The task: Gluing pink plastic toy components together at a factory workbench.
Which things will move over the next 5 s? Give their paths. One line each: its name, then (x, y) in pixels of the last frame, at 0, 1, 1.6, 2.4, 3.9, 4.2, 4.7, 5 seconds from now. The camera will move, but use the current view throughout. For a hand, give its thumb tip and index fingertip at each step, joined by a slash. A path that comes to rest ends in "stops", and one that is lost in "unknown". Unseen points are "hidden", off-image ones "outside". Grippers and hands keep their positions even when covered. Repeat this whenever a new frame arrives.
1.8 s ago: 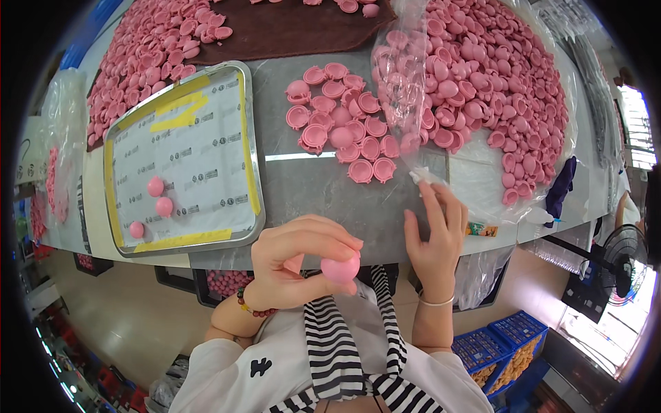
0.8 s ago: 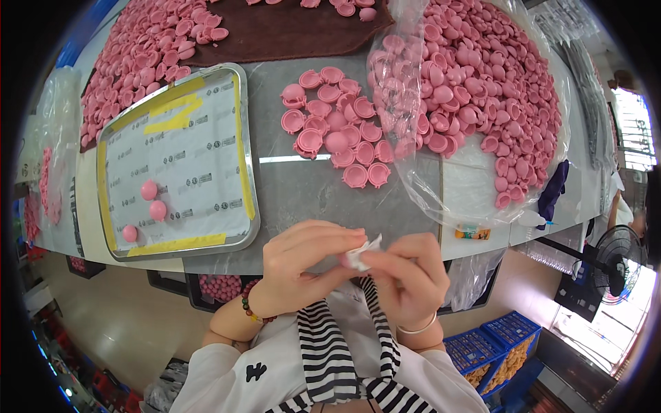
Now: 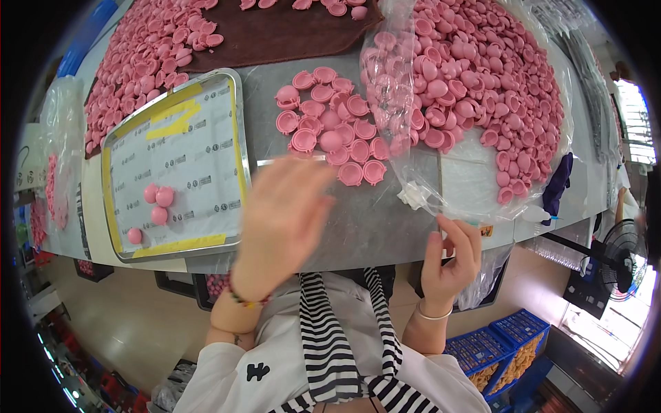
glue bottle with blue nozzle: (535, 214) (420, 261) (440, 260) (410, 294) (527, 229) (519, 218) stops
pink plastic half shell: (351, 173) (363, 258) (354, 247) (346, 255) (333, 253) (342, 257) (326, 237) (314, 242)
pink plastic half shell: hidden hidden hidden hidden hidden (440, 145) (356, 226) (351, 244)
left hand: (314, 197)/(318, 171) (357, 271)/(360, 248) (337, 272)/(346, 232) (334, 279)/(334, 234) (334, 278)/(330, 229) (318, 267)/(340, 228) (316, 255)/(321, 214) (313, 261)/(309, 220)
right hand: (441, 235)/(448, 219) (416, 277)/(386, 253) (441, 289)/(443, 231) (397, 339)/(402, 263) (522, 217)/(547, 227) (441, 153)/(445, 135) (363, 238)/(364, 220) (354, 254)/(355, 225)

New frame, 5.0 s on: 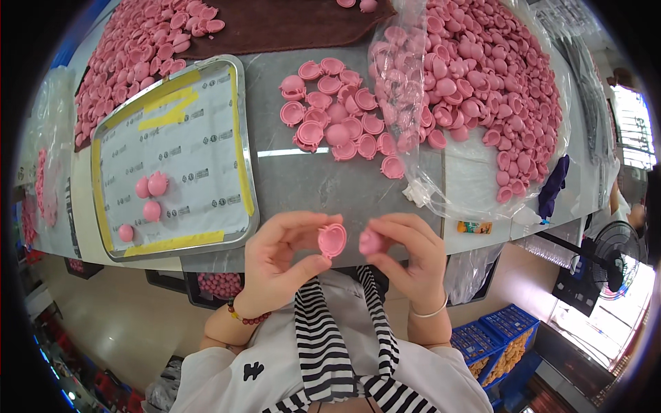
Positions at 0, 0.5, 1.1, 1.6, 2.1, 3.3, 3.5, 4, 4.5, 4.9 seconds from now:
glue bottle with blue nozzle: (526, 217) (526, 217) (526, 217) (526, 217) (530, 218) (433, 235) (439, 249) (433, 268) (438, 329) (438, 327)
pink plastic half shell: (332, 241) (355, 264) (353, 266) (274, 249) (304, 278) (164, 228) stops
pink plastic half shell: (370, 243) (363, 262) (359, 264) (274, 239) (305, 273) (164, 228) stops
pink plastic half shell: (310, 132) (310, 132) (310, 132) (310, 132) (310, 132) (331, 170) (362, 208) (354, 245) (357, 257) (359, 261)
pink plastic half shell: (306, 142) (306, 142) (306, 142) (306, 142) (306, 142) (308, 184) (308, 192) (311, 181) stops
left hand: (327, 261)/(324, 217) (348, 279)/(354, 243) (357, 283)/(358, 249) (211, 254)/(282, 236) (300, 312)/(309, 265) (321, 189)/(324, 179) (344, 223)/(353, 212) (345, 267)/(355, 230) (350, 284)/(355, 235) (352, 287)/(357, 240)
right hand: (367, 252)/(371, 223) (358, 274)/(367, 248) (359, 272)/(371, 264) (504, 245)/(513, 238) (527, 214)/(533, 212) (418, 241)/(427, 215) (427, 259)/(425, 225) (422, 289)/(428, 225) (417, 383)/(432, 303) (391, 358)/(420, 293)

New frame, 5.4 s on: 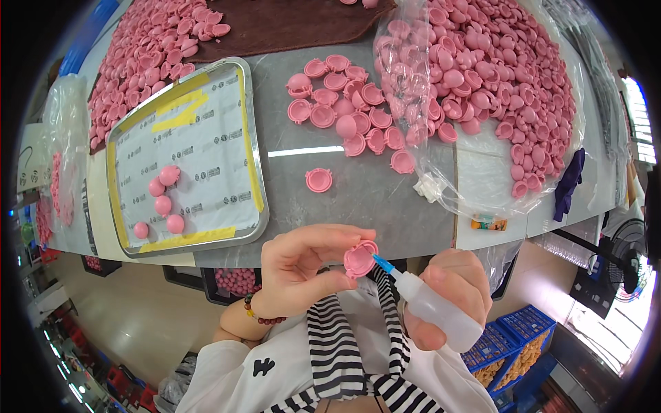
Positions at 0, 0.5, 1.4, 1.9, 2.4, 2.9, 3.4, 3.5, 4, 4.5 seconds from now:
glue bottle with blue nozzle: (436, 310) (518, 249) (548, 203) stops
pink plastic half shell: (360, 259) (352, 244) (377, 240) (348, 214) (365, 245) (371, 245) (360, 250) (360, 249) (290, 245) (326, 263)
pink plastic half shell: (446, 132) (446, 132) (455, 124) (382, 214) (375, 249) (379, 245) (368, 251) (368, 251) (299, 243) (332, 259)
left hand: (351, 286)/(355, 241) (339, 270)/(340, 216) (360, 268)/(355, 216) (342, 241)/(334, 193) (362, 263)/(362, 227) (363, 264)/(369, 228) (369, 274)/(367, 229) (369, 275)/(367, 233) (246, 247)/(307, 228) (315, 294)/(333, 246)
right hand: (395, 348)/(425, 275) (520, 262)/(542, 238) (466, 135)/(472, 122) (396, 225)/(398, 200) (372, 263)/(383, 224) (373, 256)/(386, 230) (365, 263)/(377, 254) (365, 263)/(377, 254) (554, 231)/(554, 219) (557, 207)/(565, 200)

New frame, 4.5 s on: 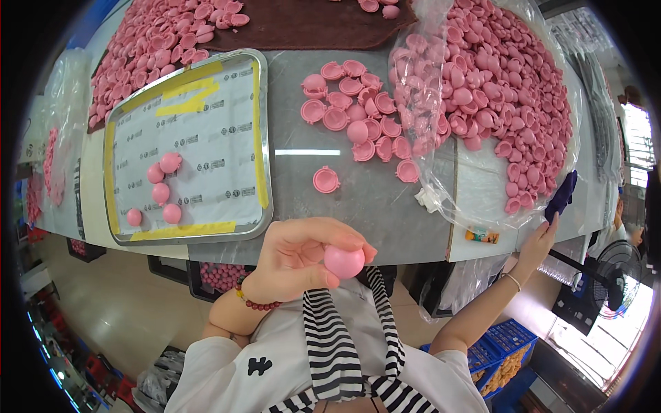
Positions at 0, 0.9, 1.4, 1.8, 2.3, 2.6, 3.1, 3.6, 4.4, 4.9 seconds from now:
crumpled white tissue: (430, 198) (352, 257) (374, 267) (446, 181) (434, 195) stops
glue bottle with blue nozzle: (538, 218) (538, 218) (538, 218) (538, 218) (542, 217) (538, 237) (518, 246) (506, 290) (476, 313) (441, 253)
pink plastic half shell: (344, 260) (342, 256) (340, 253) (192, 138) (182, 162) (178, 175) stops
pink plastic half shell: (345, 258) (346, 253) (346, 251) (195, 139) (183, 162) (178, 175) stops
orange and green lighter: (482, 236) (482, 236) (482, 236) (482, 236) (482, 236) (482, 236) (482, 236) (482, 236) (527, 294) (461, 267)
left hand: (333, 292)/(351, 244) (370, 279)/(381, 240) (388, 280)/(399, 229) (271, 157)/(259, 127) (347, 196)/(346, 161) (497, 267)/(524, 245) (566, 236)/(571, 227) (544, 332)/(549, 301) (499, 342)/(500, 336) (464, 265)/(464, 257)
right hand: (548, 222)/(556, 215) (390, 280)/(397, 252) (417, 262)/(425, 250) (508, 224)/(519, 212) (561, 230)/(568, 231) (559, 258)/(565, 252) (547, 269)/(548, 260) (542, 326)/(536, 299) (544, 304)/(537, 291) (480, 266)/(465, 270)

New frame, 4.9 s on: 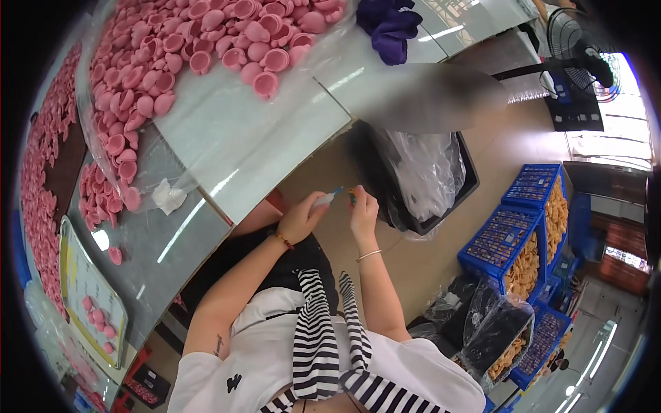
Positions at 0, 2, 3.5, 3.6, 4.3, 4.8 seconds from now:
glue bottle with blue nozzle: (323, 200) (305, 203) (308, 257) (217, 272) (124, 280) (115, 328)
pink plastic half shell: (115, 255) (115, 255) (115, 255) (120, 272) (146, 293) (145, 294)
orange and green lighter: (353, 197) (409, 158) (231, 182) stops
left hand: (325, 206)/(323, 194) (305, 207)/(300, 213) (105, 302)/(87, 292) (102, 301)/(89, 289) (110, 322)/(95, 291) (110, 324)/(92, 297)
right hand: (358, 186)/(347, 203) (398, 159)/(388, 152) (291, 284)/(289, 239) (179, 314)/(183, 255) (96, 309)/(96, 269) (100, 354)/(94, 312)

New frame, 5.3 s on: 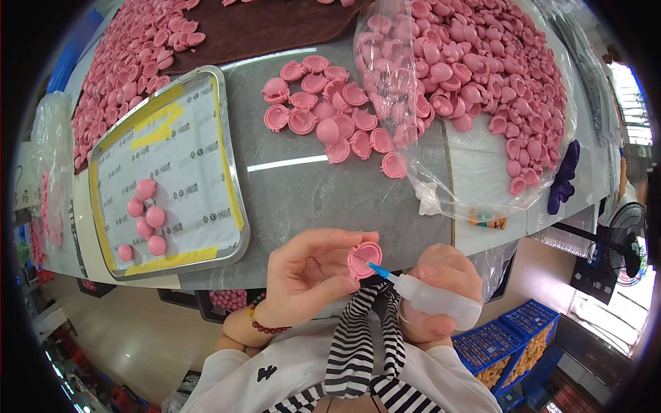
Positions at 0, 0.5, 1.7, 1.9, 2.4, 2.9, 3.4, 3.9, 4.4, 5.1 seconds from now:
glue bottle with blue nozzle: (436, 299) (438, 296) (540, 212) (540, 212) (540, 212) (540, 212) (540, 212) (540, 212) (542, 214) (459, 279)
pink plastic half shell: (365, 260) (359, 262) (363, 283) (354, 289) (359, 289) (373, 291) (398, 300) (374, 282) (324, 298) hidden
pink plastic half shell: (463, 123) (463, 123) (463, 123) (463, 122) (367, 289) (379, 292) (402, 300) (372, 281) (324, 296) hidden
left hand: (351, 284)/(356, 235) (353, 287)/(356, 244) (353, 318)/(362, 262) (345, 326)/(352, 272) (340, 307)/(354, 265) (352, 309)/(360, 271) (389, 326)/(398, 272) (372, 326)/(386, 272) (310, 345)/(318, 303) (349, 136)/(341, 70)
right hand: (441, 340)/(422, 268) (447, 343)/(422, 267) (479, 149)/(488, 131) (464, 131)/(479, 125) (373, 299)/(369, 294) (353, 297)/(356, 287) (380, 328)/(396, 286) (456, 322)/(464, 263) (541, 210)/(545, 209) (445, 287)/(463, 256)

